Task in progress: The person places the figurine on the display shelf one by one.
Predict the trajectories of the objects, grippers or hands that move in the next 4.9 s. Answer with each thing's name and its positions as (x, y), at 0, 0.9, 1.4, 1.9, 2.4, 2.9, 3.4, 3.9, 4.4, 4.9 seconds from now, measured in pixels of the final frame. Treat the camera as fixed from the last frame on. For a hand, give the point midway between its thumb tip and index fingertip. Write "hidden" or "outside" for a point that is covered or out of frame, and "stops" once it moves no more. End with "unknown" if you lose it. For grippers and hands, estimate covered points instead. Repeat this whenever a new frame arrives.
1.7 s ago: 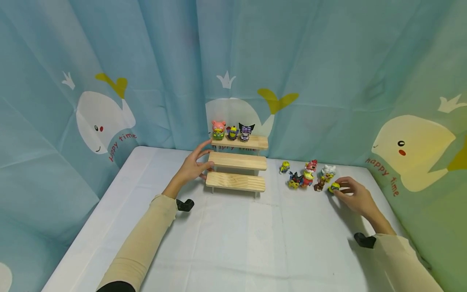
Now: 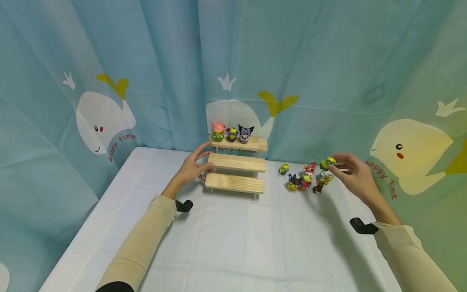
yellow and green minion figurine: (328, 164) (300, 141) (279, 133) (266, 134) (260, 136) stops
right hand: (339, 163) (311, 140) (289, 131) (276, 131) (269, 133) (266, 135) stops

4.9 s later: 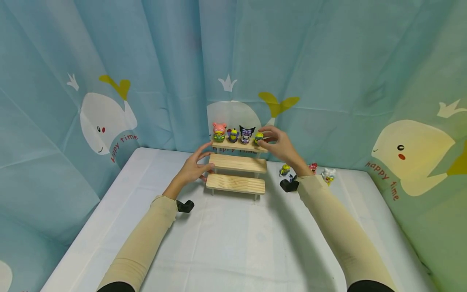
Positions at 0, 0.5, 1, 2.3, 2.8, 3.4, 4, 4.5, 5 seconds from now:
right hand: (267, 137) (278, 139) (299, 150) (338, 181) (339, 184) (332, 184) stops

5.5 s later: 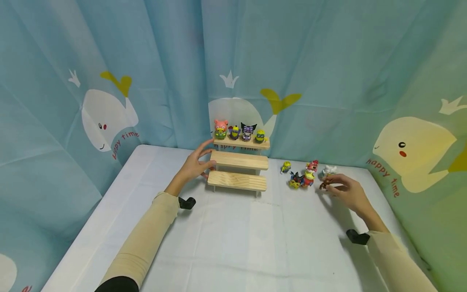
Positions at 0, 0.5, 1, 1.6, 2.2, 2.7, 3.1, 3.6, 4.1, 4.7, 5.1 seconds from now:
small brown figurine: (324, 184) (331, 180) (329, 176) (313, 162) (282, 154) (250, 151) (232, 150) (221, 151) stops
right hand: (335, 182) (342, 180) (340, 176) (324, 161) (293, 154) (260, 150) (241, 148) (231, 149) (228, 151) stops

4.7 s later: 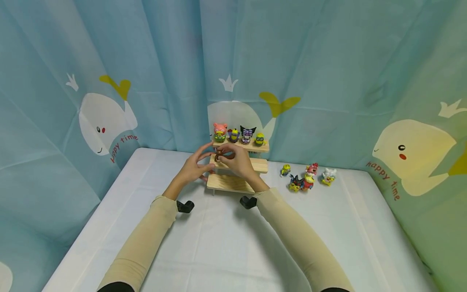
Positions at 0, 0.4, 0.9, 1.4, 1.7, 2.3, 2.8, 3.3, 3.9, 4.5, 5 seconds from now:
right hand: (227, 154) (227, 154) (226, 154) (233, 155) (243, 158) (279, 168) (315, 174) (324, 176) (322, 179) (318, 180) (318, 182)

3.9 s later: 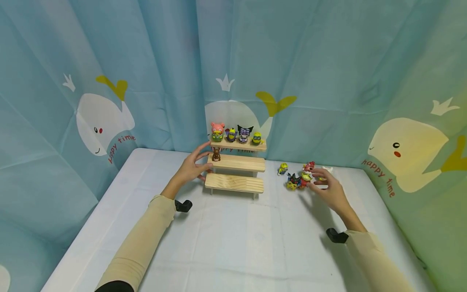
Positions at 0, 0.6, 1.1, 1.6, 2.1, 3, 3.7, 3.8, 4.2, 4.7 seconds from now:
green-headed figurine in red outfit: (305, 180) (305, 180) (305, 180) (305, 179) (309, 180) (319, 173) (311, 167) (308, 165) (291, 160) (269, 154)
right hand: (319, 177) (315, 178) (315, 180) (314, 179) (317, 178) (329, 171) (322, 165) (318, 163) (301, 158) (279, 152)

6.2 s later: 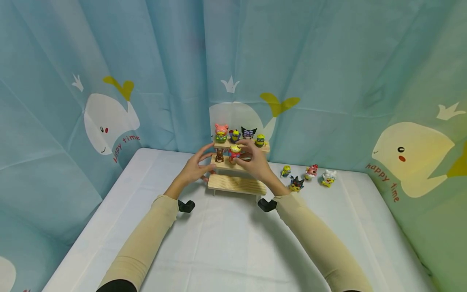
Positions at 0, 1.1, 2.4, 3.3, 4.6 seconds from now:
right hand: (243, 151) (240, 152) (255, 157) (300, 179) (308, 183)

